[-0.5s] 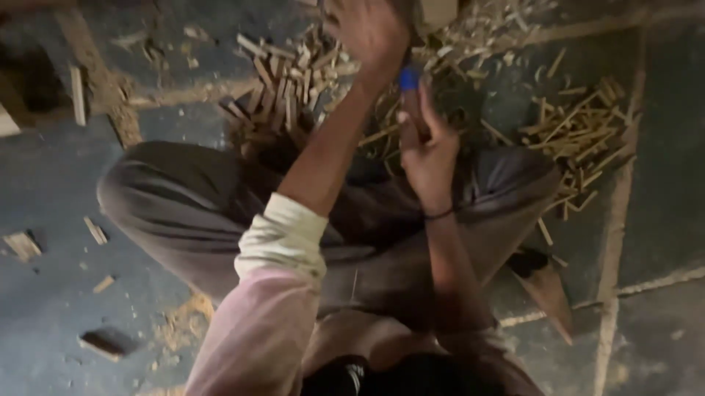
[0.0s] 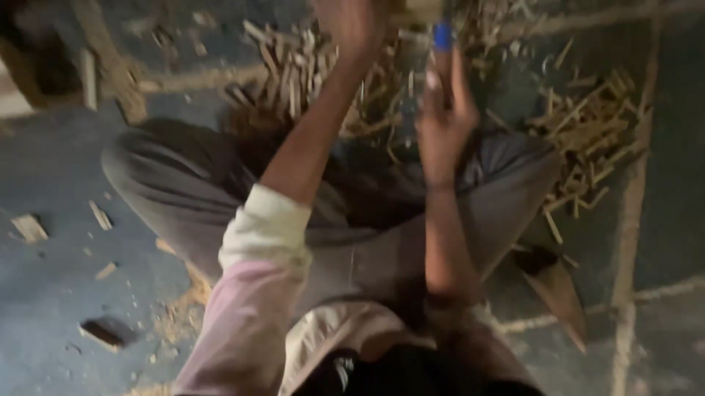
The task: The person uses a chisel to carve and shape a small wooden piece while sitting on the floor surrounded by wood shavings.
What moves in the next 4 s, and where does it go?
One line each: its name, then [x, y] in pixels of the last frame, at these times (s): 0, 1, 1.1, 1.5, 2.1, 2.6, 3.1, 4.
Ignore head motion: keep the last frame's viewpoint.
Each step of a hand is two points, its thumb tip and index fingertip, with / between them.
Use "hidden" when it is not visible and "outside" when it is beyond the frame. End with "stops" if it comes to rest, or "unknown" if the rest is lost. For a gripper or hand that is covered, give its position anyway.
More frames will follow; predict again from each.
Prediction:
chisel with wooden handle and blue collar: [442, 37] [485, 62] [467, 75] [395, 105] [424, 118] [413, 103] [415, 105] [424, 119]
small wooden peg: hidden [439, 156] [434, 168] [559, 172] hidden hidden hidden hidden
left hand: outside [426, 165]/[428, 151] [428, 176]/[428, 163] [548, 175]/[559, 159] [351, 169]/[354, 152] [359, 125]/[360, 119] [355, 139]/[355, 123] [289, 103]/[274, 84]
right hand: [431, 86]/[452, 52] [464, 89]/[488, 66] [460, 98]/[479, 77] [392, 144]/[408, 112] [419, 119]/[426, 102] [415, 107]/[417, 91] [414, 108]/[416, 88] [415, 108]/[413, 114]

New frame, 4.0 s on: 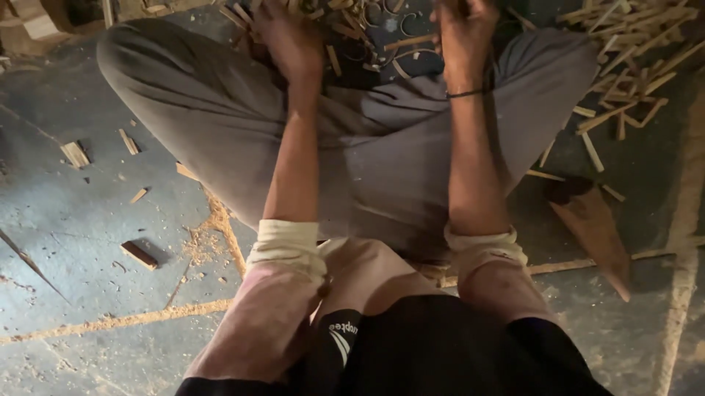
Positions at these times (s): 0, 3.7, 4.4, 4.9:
chisel with wooden handle and blue collar: [452, 7] outside outside outside
left hand: [300, 16]/outside outside outside unknown
right hand: outside/[439, 3] outside outside outside

